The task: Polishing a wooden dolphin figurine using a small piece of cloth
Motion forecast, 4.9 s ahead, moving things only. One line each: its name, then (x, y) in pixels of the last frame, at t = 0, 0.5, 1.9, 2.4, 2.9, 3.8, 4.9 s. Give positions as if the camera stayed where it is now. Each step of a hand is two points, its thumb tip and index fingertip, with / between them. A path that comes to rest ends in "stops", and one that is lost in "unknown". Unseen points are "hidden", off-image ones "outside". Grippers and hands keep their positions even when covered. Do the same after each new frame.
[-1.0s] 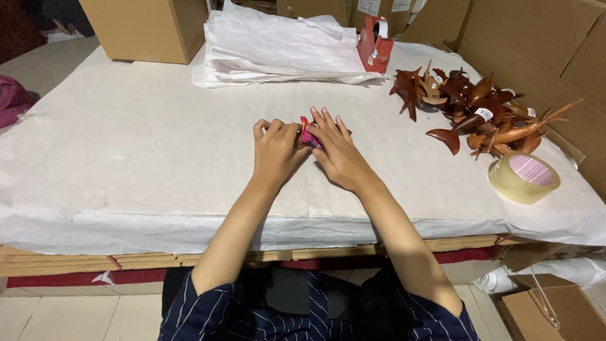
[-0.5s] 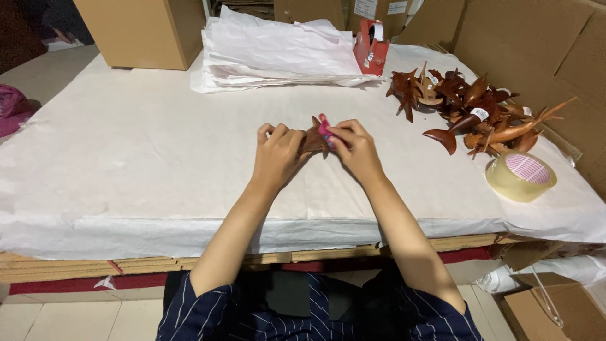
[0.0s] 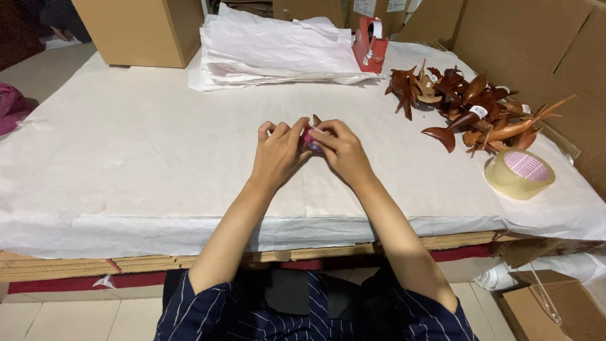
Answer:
wooden dolphin figurine: (305, 139) (311, 140) (306, 144) (306, 143) (309, 142) (322, 110) (307, 139)
small pink patterned cloth: (311, 138) (325, 136) (332, 137) (333, 137) (334, 140) (357, 123) (319, 136)
right hand: (313, 142)/(309, 135) (327, 141)/(324, 128) (326, 145)/(328, 124) (327, 147)/(327, 125) (326, 147)/(329, 125) (347, 127)/(355, 108) (323, 141)/(317, 126)

